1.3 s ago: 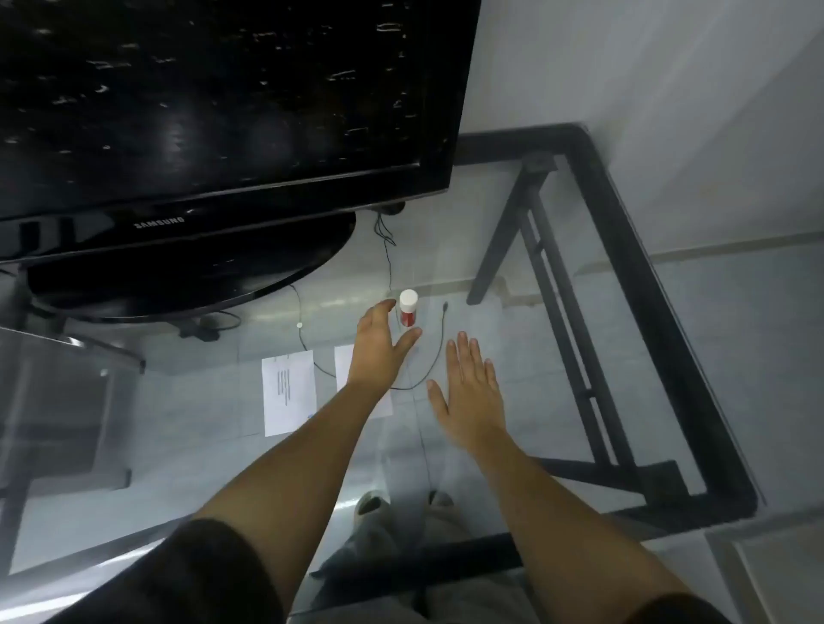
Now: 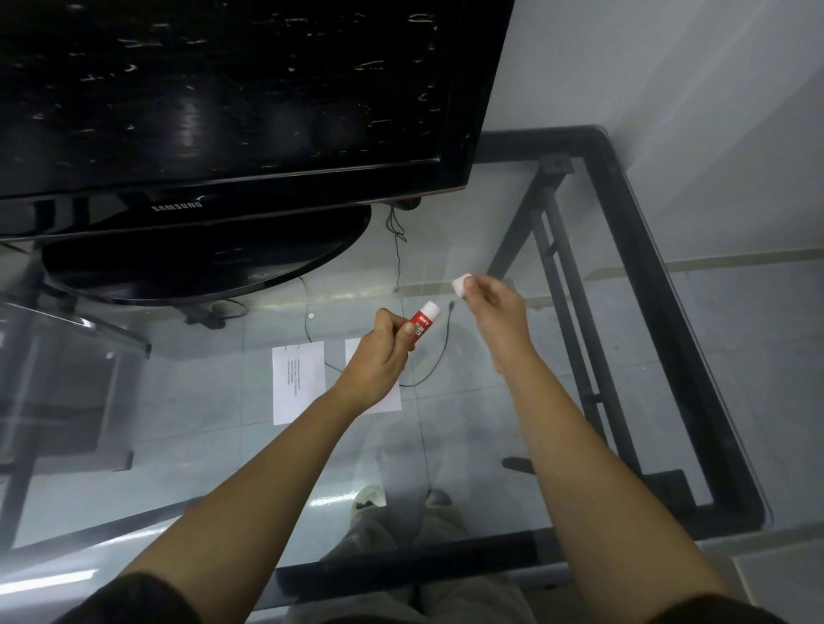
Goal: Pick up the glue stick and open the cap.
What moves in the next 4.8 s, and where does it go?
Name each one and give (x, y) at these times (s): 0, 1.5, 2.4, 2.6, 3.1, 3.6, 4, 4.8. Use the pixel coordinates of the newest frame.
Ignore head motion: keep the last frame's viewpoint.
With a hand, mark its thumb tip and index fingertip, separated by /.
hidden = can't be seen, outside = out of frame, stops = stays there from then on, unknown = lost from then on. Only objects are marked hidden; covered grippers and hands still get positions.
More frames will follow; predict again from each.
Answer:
red and white glue stick: (417, 324) (399, 337) (404, 334) (405, 334) (391, 328) (388, 328) (384, 324) (371, 340)
white glue stick cap: (461, 284) (449, 306) stops
left hand: (410, 326)/(407, 330) (368, 337)/(373, 341) (398, 368)/(390, 351) (387, 355)/(383, 350) (371, 355)/(350, 333) (365, 351)/(325, 317) (355, 342)/(313, 305) (362, 371)/(311, 348)
right hand: (460, 285)/(460, 279) (411, 318)/(404, 331) (417, 304)/(416, 326) (414, 305)/(417, 324) (400, 297)/(411, 317) (397, 299)/(407, 317) (394, 296)/(401, 315) (381, 314)/(389, 328)

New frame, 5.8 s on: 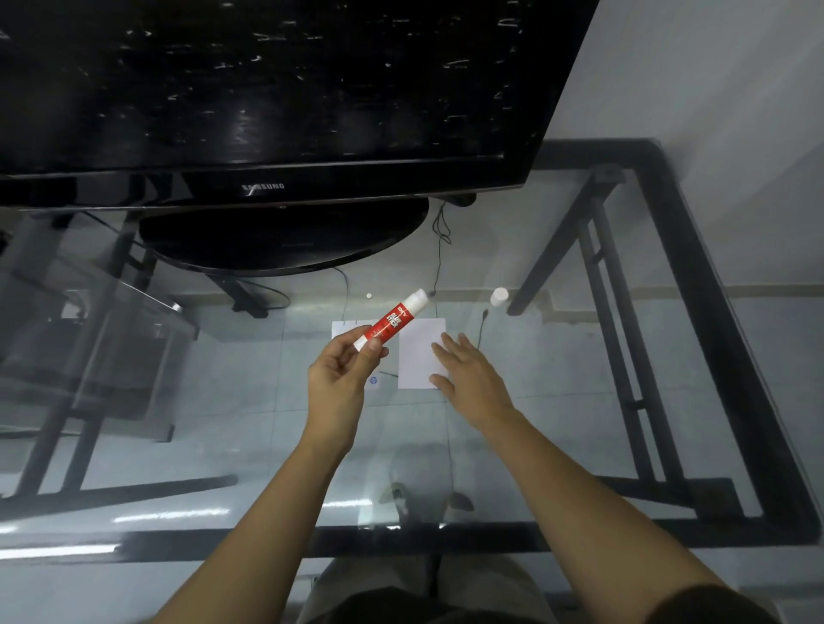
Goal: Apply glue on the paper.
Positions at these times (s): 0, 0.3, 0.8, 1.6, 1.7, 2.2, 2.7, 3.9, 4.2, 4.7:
red and white glue stick: (390, 322) (386, 333) (389, 355) (412, 336) (421, 378) (423, 369) (428, 379) (440, 328) (447, 362) (448, 365)
blank white paper: (422, 354) (435, 369) stops
left hand: (375, 339)/(373, 325) (369, 338)/(370, 325) (403, 360)/(399, 352) (426, 354)/(422, 338) (433, 390)/(430, 371) (434, 385)/(431, 369) (440, 393)/(436, 375) (451, 340)/(445, 328) (456, 370)/(452, 357) (457, 383)/(453, 366)
right hand: (432, 371)/(437, 337) (447, 389)/(452, 353) (446, 395)/(452, 358) (448, 392)/(453, 357) (450, 391)/(453, 357) (450, 392)/(454, 356) (450, 392)/(456, 355) (450, 392)/(475, 348) stops

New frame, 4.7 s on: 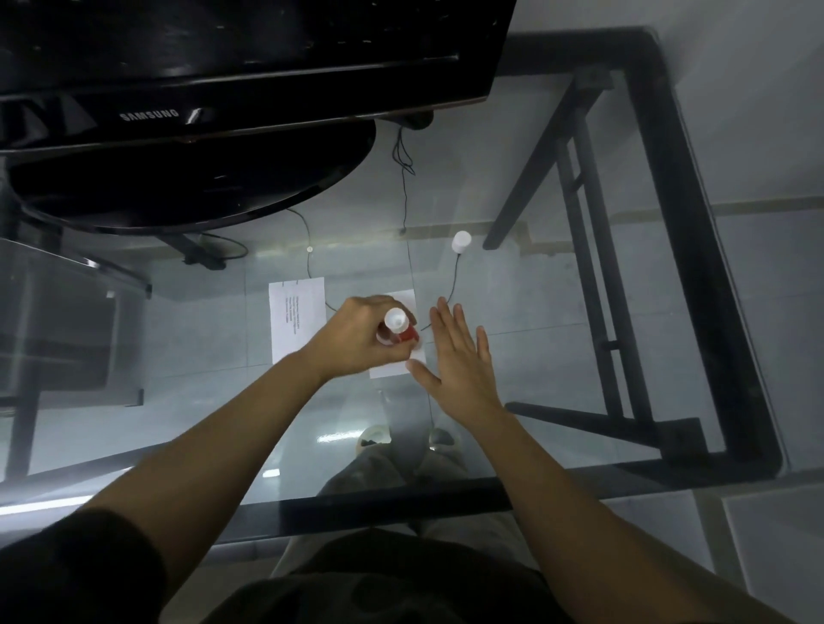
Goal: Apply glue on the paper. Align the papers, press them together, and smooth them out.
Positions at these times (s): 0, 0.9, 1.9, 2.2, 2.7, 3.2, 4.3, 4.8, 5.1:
red and white glue stick: (402, 328) (377, 311) (344, 286) (338, 247) (424, 205) (418, 212) stops
blank white paper: (394, 336) (394, 336) (394, 336) (394, 336) (394, 336) (394, 336) (399, 330) (421, 311) (463, 294)
white paper with printed text: (299, 319) (299, 319) (299, 319) (299, 319) (299, 319) (299, 319) (299, 319) (295, 320) (377, 319)
left hand: (413, 348)/(408, 328) (391, 336)/(386, 319) (356, 302)/(355, 286) (331, 245)/(337, 246) (428, 228)/(417, 204) (384, 261)/(383, 225) (385, 303)/(367, 276) (279, 339)/(280, 314) (367, 341)/(365, 317)
right hand: (409, 354)/(434, 304) (410, 356)/(420, 308) (409, 357)/(419, 310) (408, 355)/(419, 310) (408, 356)/(420, 310) (406, 356)/(418, 310) (412, 331)/(439, 292) (438, 310)/(447, 296) (480, 297)/(486, 285)

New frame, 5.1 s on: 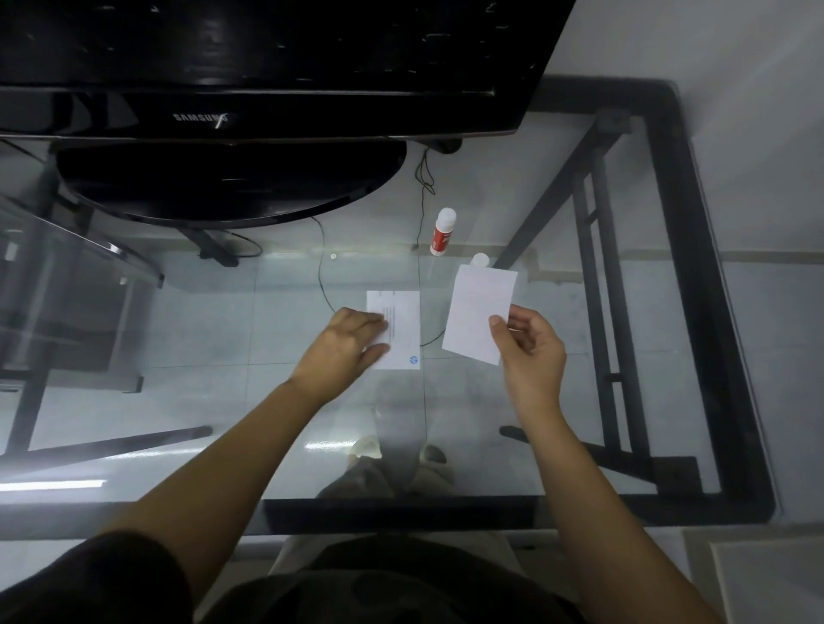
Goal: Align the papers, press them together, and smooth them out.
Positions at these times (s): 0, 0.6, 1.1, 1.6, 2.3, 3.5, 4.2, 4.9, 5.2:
blank white paper: (479, 314) (442, 316) (408, 339) (408, 331) stops
left hand: (381, 350)/(380, 327) (422, 311)/(423, 313) (395, 310)/(379, 287) (387, 307)/(366, 286) (384, 303)/(361, 284) (393, 332)/(356, 319) (394, 326)/(391, 287) (390, 340)/(386, 301) (399, 339)/(389, 299)
right hand: (496, 318)/(502, 307) (438, 349)/(445, 325) (437, 308)/(441, 299) (429, 299)/(446, 284) (430, 296)/(445, 285) (417, 338)/(418, 297) (412, 347)/(417, 296) stops

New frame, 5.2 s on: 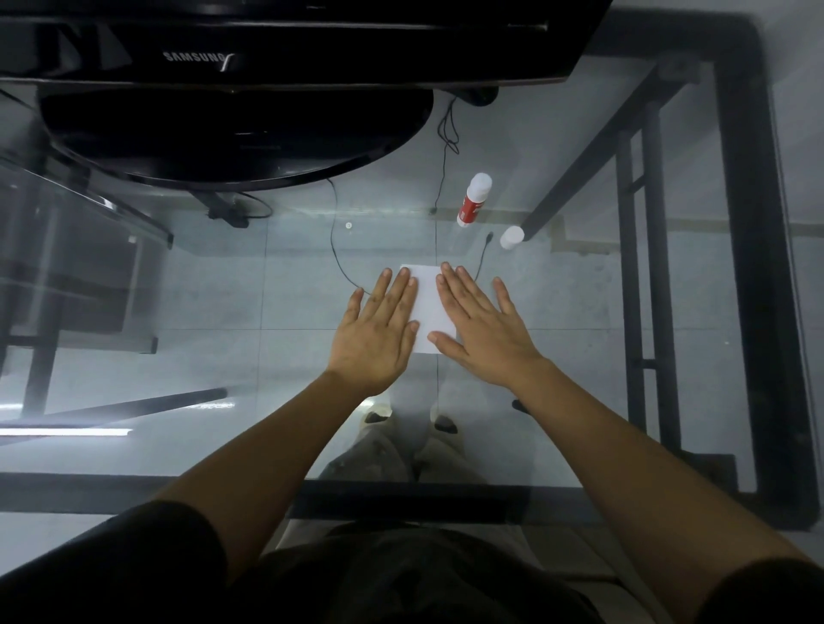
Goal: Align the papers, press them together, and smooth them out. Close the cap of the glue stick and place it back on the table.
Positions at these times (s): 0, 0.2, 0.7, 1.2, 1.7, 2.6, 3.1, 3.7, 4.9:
red and white glue stick: (474, 201) (474, 201) (474, 201) (474, 201) (474, 201) (474, 201) (474, 201) (474, 201) (502, 115)
left hand: (416, 320)/(406, 274) (415, 320)/(406, 275) (417, 321)/(407, 275) (415, 320)/(406, 275) (414, 320)/(406, 275) (413, 323)/(423, 279) (421, 328)/(424, 281) (412, 299)/(397, 254) (468, 155)/(456, 160)
right hand: (430, 328)/(443, 270) (432, 352)/(446, 303) (426, 375)/(435, 325) (449, 352)/(453, 304) (443, 321)/(450, 275) (443, 324)/(455, 264) (442, 326)/(457, 266) (456, 314)/(475, 261) (498, 83)/(463, 107)

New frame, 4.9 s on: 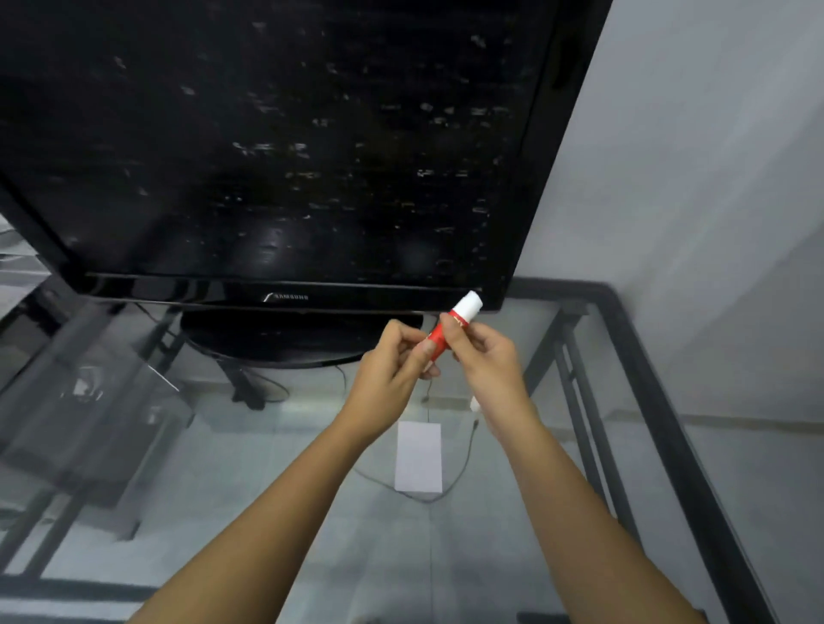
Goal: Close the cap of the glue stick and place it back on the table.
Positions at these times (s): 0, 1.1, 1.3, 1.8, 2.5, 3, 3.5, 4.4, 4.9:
red and white glue stick: (448, 329) (436, 328) (437, 323) (430, 325) (431, 321) (413, 338) (421, 331) (456, 331) (462, 376)
white glue stick cap: (475, 404) (475, 404) (475, 404) (475, 404) (475, 404) (474, 403) (472, 348) (489, 313) (474, 362)
left hand: (434, 342)/(431, 344) (397, 325)/(420, 361) (405, 330)/(423, 353) (405, 324)/(402, 376) (423, 360)/(410, 335) (405, 367)/(392, 347) (415, 359)/(403, 340) (441, 360)/(434, 335) (400, 393)/(388, 362)
right hand: (443, 320)/(434, 326) (439, 316)/(426, 321) (441, 313)/(425, 322) (435, 313)/(425, 319) (445, 314)/(430, 320) (469, 401)/(472, 376) (470, 343)/(477, 332) (485, 317)/(494, 290) (455, 373)/(459, 371)

